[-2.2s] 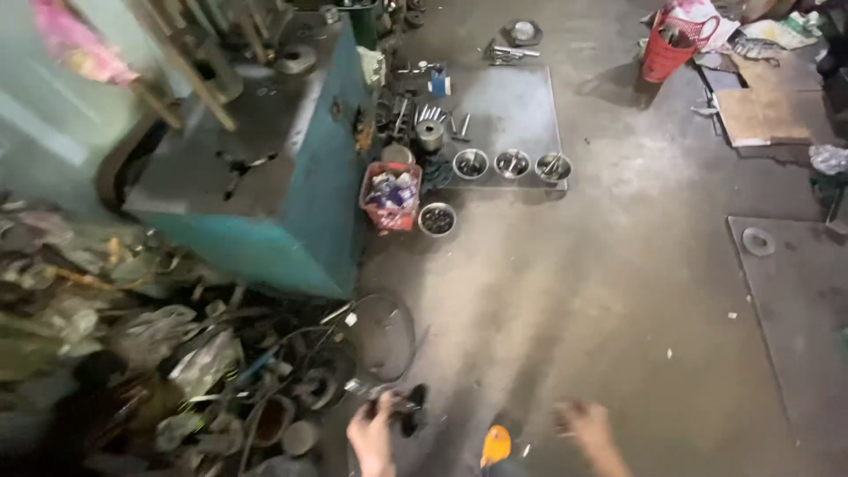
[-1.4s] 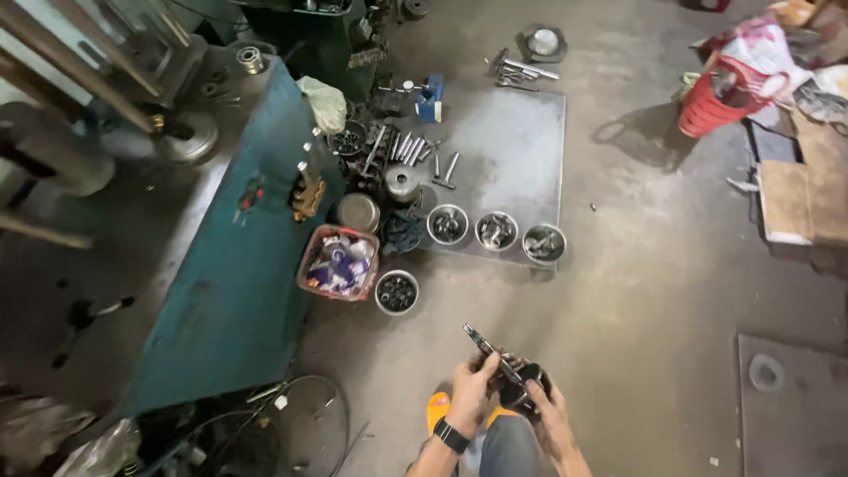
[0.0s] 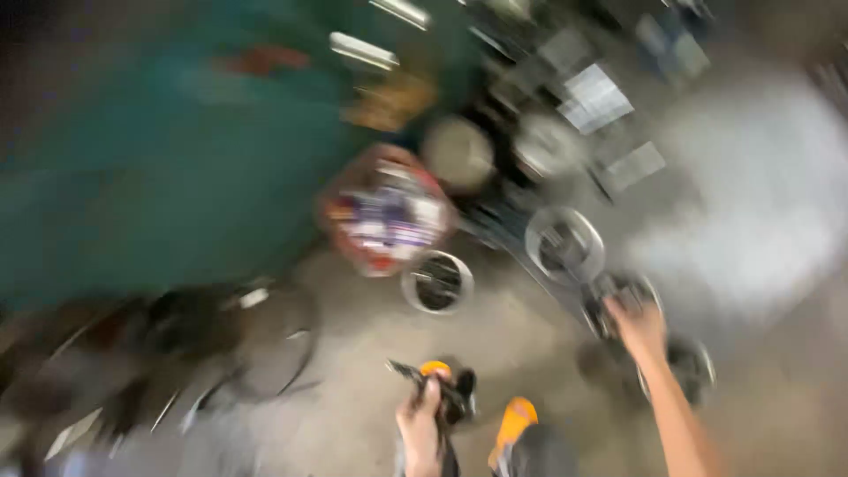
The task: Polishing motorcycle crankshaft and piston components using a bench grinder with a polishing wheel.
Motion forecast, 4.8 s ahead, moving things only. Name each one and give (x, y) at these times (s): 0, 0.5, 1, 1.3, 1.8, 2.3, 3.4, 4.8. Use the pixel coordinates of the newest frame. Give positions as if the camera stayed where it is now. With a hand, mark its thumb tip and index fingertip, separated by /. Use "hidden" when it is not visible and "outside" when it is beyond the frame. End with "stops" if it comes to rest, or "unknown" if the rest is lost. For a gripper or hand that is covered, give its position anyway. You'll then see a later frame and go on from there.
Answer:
steel crankshaft half with long shaft: (441, 390) outside outside outside outside outside outside outside
steel crankshaft half with shorter shaft: (620, 305) outside outside outside outside outside outside outside
left hand: (434, 381)/(443, 378) outside outside outside outside outside outside outside

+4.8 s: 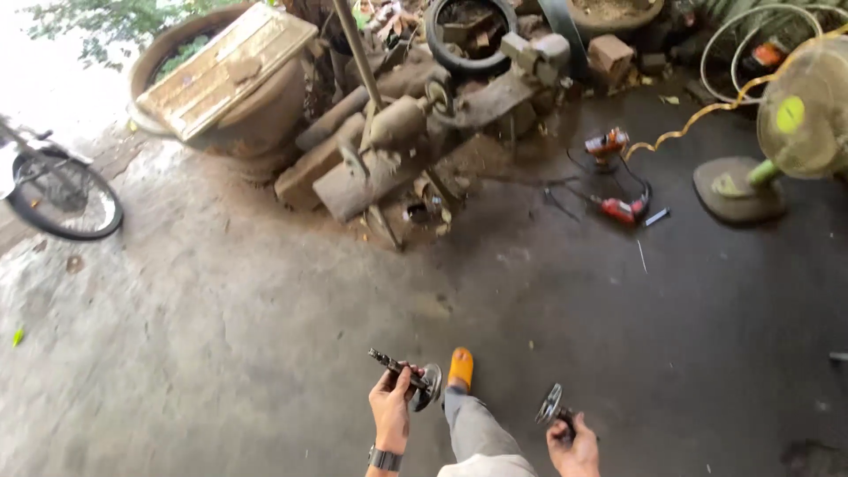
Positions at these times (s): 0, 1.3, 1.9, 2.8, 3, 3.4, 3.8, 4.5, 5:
steel crankshaft half with long shaft: (413, 380) (415, 283) (365, 256) (355, 270) (389, 236) (462, 232) (484, 237) (466, 130) (456, 141)
steel crankshaft half with shorter shaft: (555, 409) (484, 260) (484, 260) (484, 260) (484, 260) (484, 260) (484, 260) (484, 260) hidden
left hand: (404, 370)/(407, 365) (411, 282)/(413, 278) (362, 254)/(363, 251) (352, 267)/(352, 265) (386, 231)/(388, 232) (461, 221)/(462, 226) (473, 227)/(467, 229) (458, 138)/(457, 139) (444, 147)/(448, 137)
right hand: (581, 412)/(569, 412) (480, 275)/(489, 276) (368, 177)/(377, 168) (415, 194)/(417, 193) (418, 224)/(420, 228) (469, 235)/(474, 236) (501, 251)/(489, 253) (476, 124)/(469, 131) (470, 139)/(459, 144)

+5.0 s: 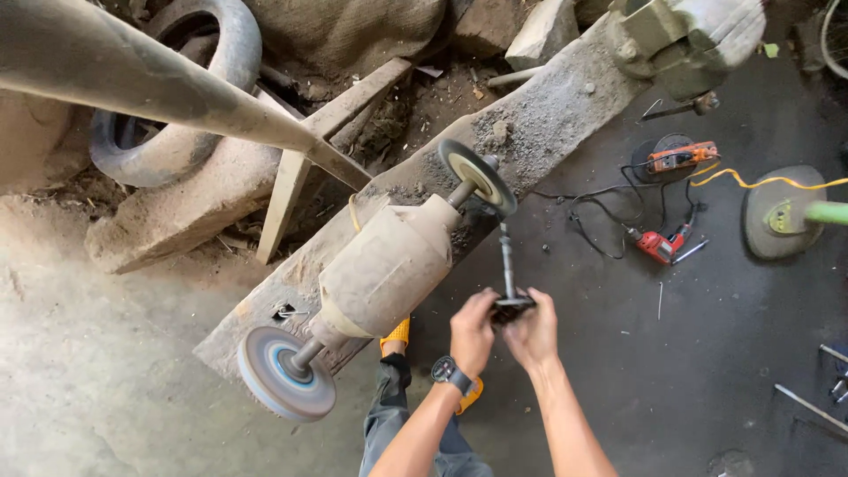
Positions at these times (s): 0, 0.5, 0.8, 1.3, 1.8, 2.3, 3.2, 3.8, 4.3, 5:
steel crankshaft half with long shaft: (510, 295) (523, 233) (525, 284) (517, 224) (524, 299) (526, 257) (525, 254) (523, 250) (527, 280) (526, 245)
left hand: (488, 312)/(496, 292) (498, 251)/(499, 238) (499, 303)/(508, 283) (497, 243)/(495, 232) (509, 324)/(521, 296) (497, 268)/(500, 253) (505, 268)/(500, 254) (506, 268)/(495, 257) (508, 300)/(513, 284) (508, 263)/(501, 251)
right hand: (536, 287)/(512, 292) (536, 226)/(518, 237) (546, 278)/(524, 285) (535, 217)/(519, 227) (546, 295)/(533, 300) (544, 249)/(528, 255) (545, 249)/(526, 256) (543, 235)/(525, 242) (550, 274)/(531, 281) (543, 232)/(522, 239)

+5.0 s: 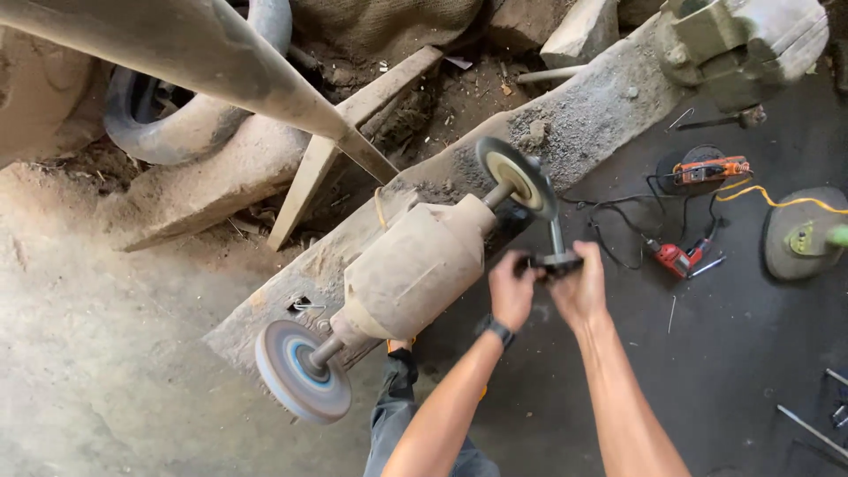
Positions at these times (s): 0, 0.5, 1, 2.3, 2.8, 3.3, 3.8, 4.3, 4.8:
steel crankshaft half with long shaft: (558, 253) (552, 312) (561, 267) (561, 209) (564, 204) (565, 209) (559, 220) (561, 199) (562, 196)
left hand: (537, 270)/(530, 257) (539, 338)/(556, 309) (530, 283)/(528, 270) (530, 240)/(530, 234) (544, 227)/(532, 225) (547, 228)/(533, 231) (542, 240)/(531, 239) (547, 225)/(530, 226) (548, 217)/(532, 225)
right hand: (579, 241)/(555, 246) (575, 310)/(562, 314) (583, 261)/(558, 264) (569, 211)/(575, 202) (570, 221)/(567, 208) (571, 221)/(580, 201) (574, 229)/(574, 217) (573, 221)/(574, 200) (572, 221)/(575, 196)

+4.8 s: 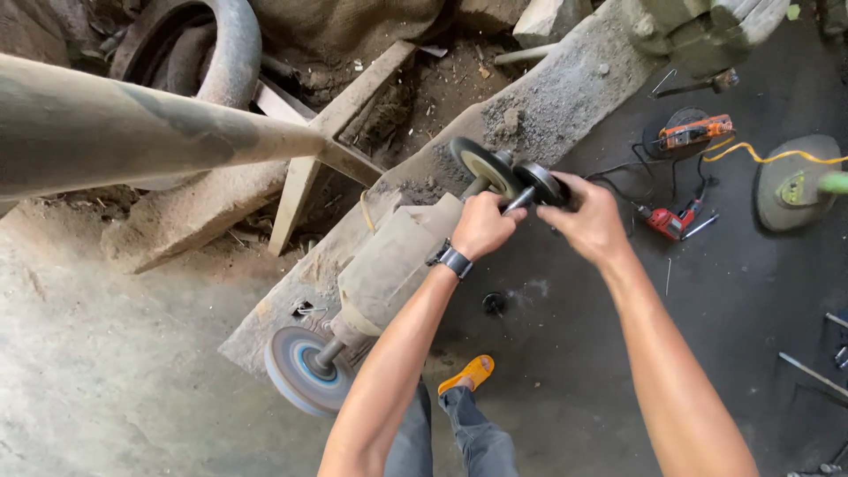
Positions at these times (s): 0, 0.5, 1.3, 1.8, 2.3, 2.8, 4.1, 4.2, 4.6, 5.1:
steel crankshaft half with long shaft: (534, 188) (544, 267) (539, 230) (532, 239) (518, 240) (509, 229) (549, 218) (542, 218) (557, 222) (549, 259)
left hand: (522, 208)/(509, 217) (527, 271)/(516, 282) (518, 225)/(512, 216) (516, 231)/(510, 220) (502, 247)/(499, 236) (499, 249)/(500, 246) (521, 226)/(531, 227) (512, 227)/(522, 229) (531, 232)/(540, 234) (512, 256)/(527, 256)
right hand: (544, 212)/(546, 187) (558, 264)/(558, 257) (537, 221)/(539, 226) (529, 237)/(531, 244) (513, 239)/(514, 253) (497, 241)/(499, 256) (524, 228)/(533, 218) (516, 229)/(527, 215) (536, 234)/(539, 226) (574, 277)/(572, 283)

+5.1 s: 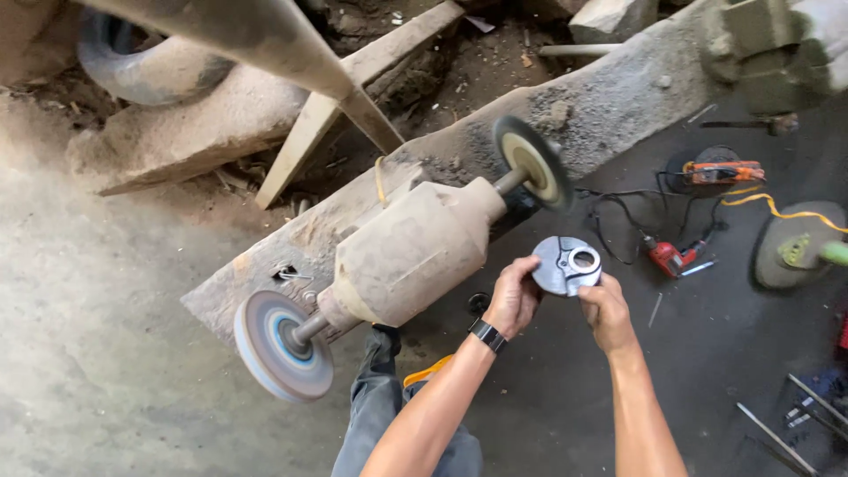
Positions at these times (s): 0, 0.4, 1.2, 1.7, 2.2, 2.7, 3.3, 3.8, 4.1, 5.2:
steel crankshaft half with long shaft: (566, 266) (548, 220) (553, 250) (565, 248) (552, 229) (544, 227) (581, 388) (520, 352) (494, 327) (509, 338)
steel crankshaft half with shorter shaft: (478, 303) (478, 303) (478, 303) (478, 303) (478, 303) (478, 303) (478, 303) (477, 312) (479, 295) (515, 366)
left hand: (528, 255)/(544, 258) (524, 220)/(535, 218) (536, 252)/(539, 242) (546, 252)/(542, 232) (547, 250)/(541, 228) (544, 252)/(544, 234) (529, 395)/(532, 371) (466, 329)/(475, 312) (479, 289)/(473, 286) (514, 379)/(500, 350)
right hand: (588, 291)/(583, 296) (535, 226)/(539, 214) (587, 239)/(560, 229) (600, 244)/(567, 228) (553, 236)/(554, 216) (538, 237)/(550, 219) (578, 387)/(568, 365) (510, 350)/(508, 357) (493, 326)/(486, 330) (527, 356)/(508, 352)

